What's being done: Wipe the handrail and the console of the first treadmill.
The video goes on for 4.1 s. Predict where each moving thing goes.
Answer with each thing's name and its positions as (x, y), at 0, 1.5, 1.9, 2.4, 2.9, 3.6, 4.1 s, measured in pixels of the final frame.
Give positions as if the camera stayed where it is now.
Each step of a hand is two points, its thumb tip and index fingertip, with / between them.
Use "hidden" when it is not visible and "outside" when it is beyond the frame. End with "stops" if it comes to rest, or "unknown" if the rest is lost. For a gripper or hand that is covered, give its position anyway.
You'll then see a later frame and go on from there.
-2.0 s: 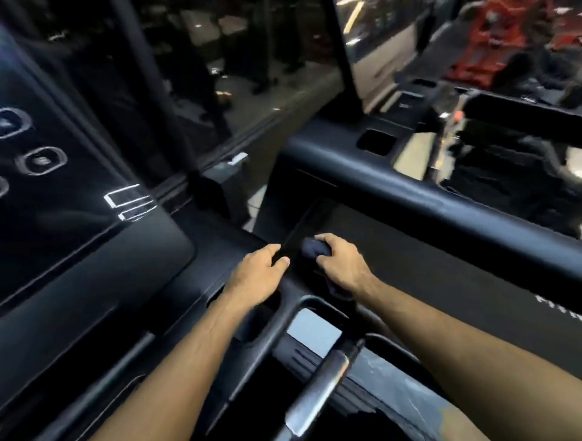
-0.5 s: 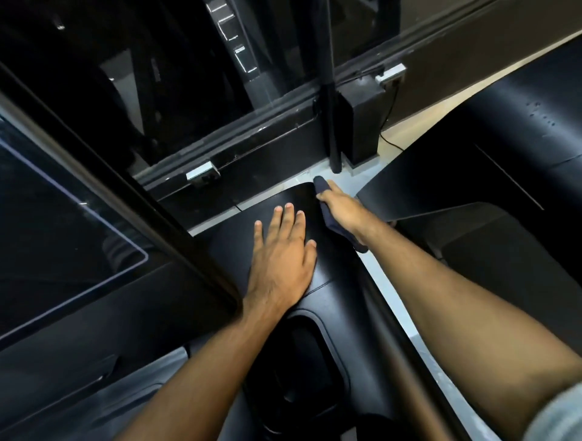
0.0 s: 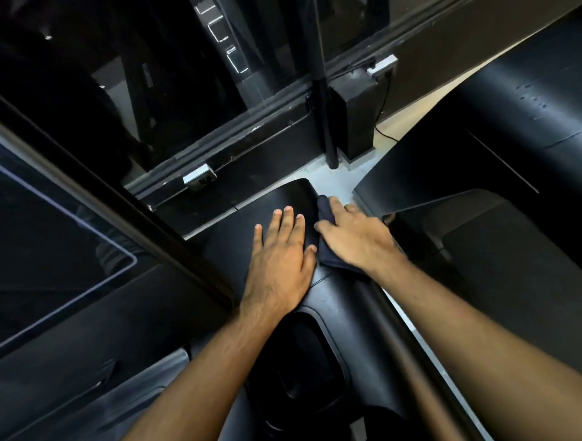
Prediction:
dark blue cleaning cloth: (329, 238) (357, 279) (387, 307) (396, 329) (410, 365) (446, 393) (460, 438)
left hand: (310, 241)/(298, 209) (336, 283)/(326, 244) (351, 308)/(342, 266) (369, 333)/(363, 288) (388, 357)/(383, 308) (422, 402)/(410, 343) (453, 439)/(438, 375)
right hand: (324, 217)/(325, 208) (357, 271)/(356, 240) (380, 296)/(373, 295) (396, 328)/(384, 314) (409, 362)/(404, 319) (457, 397)/(433, 379) (468, 440)/(452, 392)

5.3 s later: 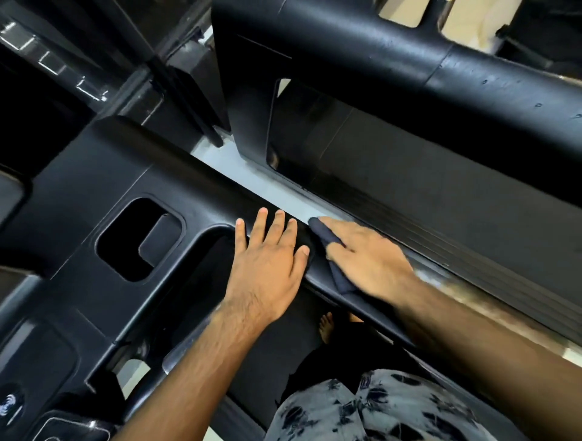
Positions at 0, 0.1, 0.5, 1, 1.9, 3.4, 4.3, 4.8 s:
dark blue cleaning cloth: (332, 252) (341, 249) (370, 257) (390, 272) (444, 302) outside outside outside
left hand: (302, 242)/(289, 211) (308, 245)/(297, 215) (325, 253)/(313, 223) (352, 267)/(333, 234) (415, 298)/(387, 262) (533, 370)/(494, 320) outside/(553, 359) outside
right hand: (335, 244)/(319, 237) (348, 253)/(331, 251) (364, 263)/(346, 258) (398, 278)/(377, 271) (453, 306)/(429, 301) (578, 375)/(564, 390) outside outside

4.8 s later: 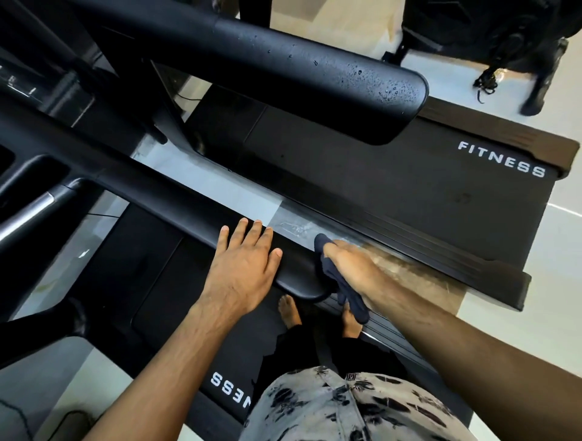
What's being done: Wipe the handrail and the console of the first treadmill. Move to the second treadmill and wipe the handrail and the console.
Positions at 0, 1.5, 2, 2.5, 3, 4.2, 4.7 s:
dark blue cleaning cloth: (336, 273) outside outside outside outside outside (580, 38)
left hand: (277, 247)/(269, 223) outside outside outside outside outside (566, 75)/(533, 83)
right hand: (329, 254)/(326, 263) outside outside unknown

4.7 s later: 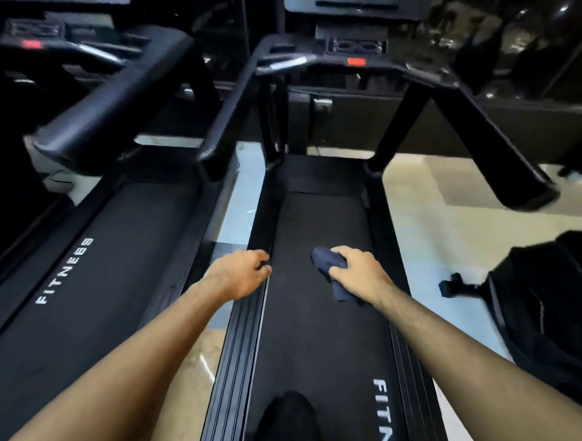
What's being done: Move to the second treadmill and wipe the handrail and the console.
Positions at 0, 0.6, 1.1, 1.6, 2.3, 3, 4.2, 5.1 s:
dark blue cleaning cloth: (332, 271) (267, 129) (207, 140) (200, 140) (200, 142) (207, 131) (220, 116) (230, 93)
left hand: (268, 258)/(267, 247) (211, 141)/(210, 148) (198, 151)/(198, 160) (195, 152)/(183, 158) (196, 146)/(184, 154) (204, 138)/(191, 143) (216, 119)/(202, 126) (229, 104)/(215, 110)
right hand: (336, 264)/(328, 252) (273, 125)/(266, 126) (204, 146)/(187, 148) (196, 150)/(189, 158) (206, 145)/(194, 153) (207, 124)/(198, 130) (217, 105)/(210, 112) (224, 88)/(218, 95)

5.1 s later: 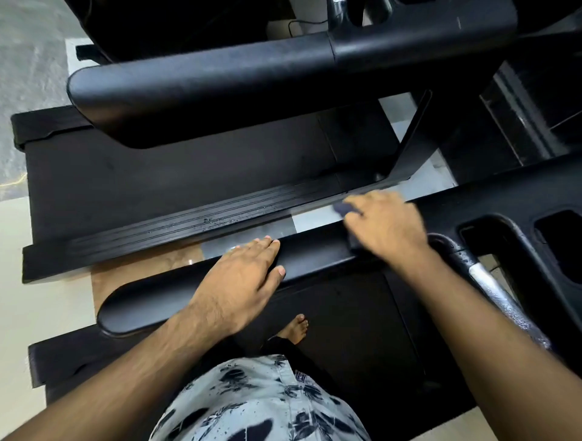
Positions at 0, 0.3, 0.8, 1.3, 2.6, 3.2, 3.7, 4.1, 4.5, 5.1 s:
dark blue cleaning cloth: (356, 218) (352, 218) (349, 220) (424, 190) (432, 195) (473, 182) (523, 170) (523, 177) (506, 191) (503, 183)
left hand: (282, 265)/(278, 233) (300, 258)/(291, 231) (334, 244)/(321, 221) (357, 233)/(346, 211) (428, 209)/(405, 193) (460, 202)/(431, 185) (473, 198)/(451, 179) (487, 196)/(470, 173) (498, 193)/(478, 173) (505, 191)/(494, 168)
right hand: (350, 210)/(346, 197) (357, 211)/(353, 202) (350, 241)/(339, 220) (392, 200)/(389, 186) (435, 210)/(417, 194) (467, 194)/(454, 177) (516, 178)/(505, 164) (512, 200)/(505, 178) (523, 194)/(518, 169) (519, 171)/(501, 163)

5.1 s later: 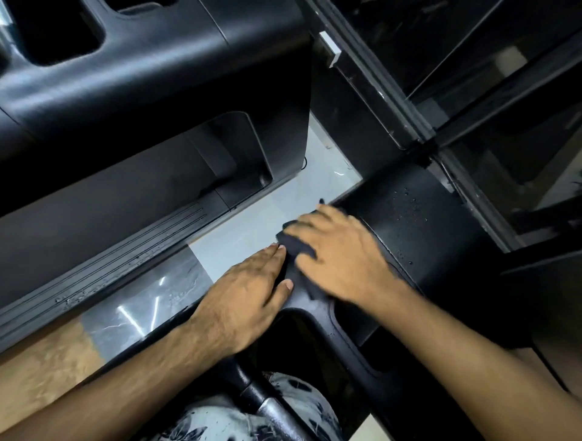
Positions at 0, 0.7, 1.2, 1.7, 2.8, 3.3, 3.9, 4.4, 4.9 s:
dark blue cleaning cloth: (307, 242) (383, 204) (354, 227) (384, 184) (452, 219) (456, 261) (444, 188) (442, 255) (419, 307)
left hand: (291, 276)/(285, 235) (307, 263)/(300, 223) (328, 250)/(323, 211) (342, 236)/(341, 202) (366, 228)/(370, 196) (370, 237)/(376, 201) (375, 235)/(384, 200) (371, 258)/(386, 220) (357, 272)/(369, 232)
right hand: (314, 232)/(307, 211) (369, 218)/(370, 190) (363, 228)/(359, 197) (370, 195)/(373, 171) (414, 219)/(441, 193) (449, 260)/(466, 246) (423, 190)/(445, 167) (440, 266)/(453, 261) (404, 325)/(426, 284)

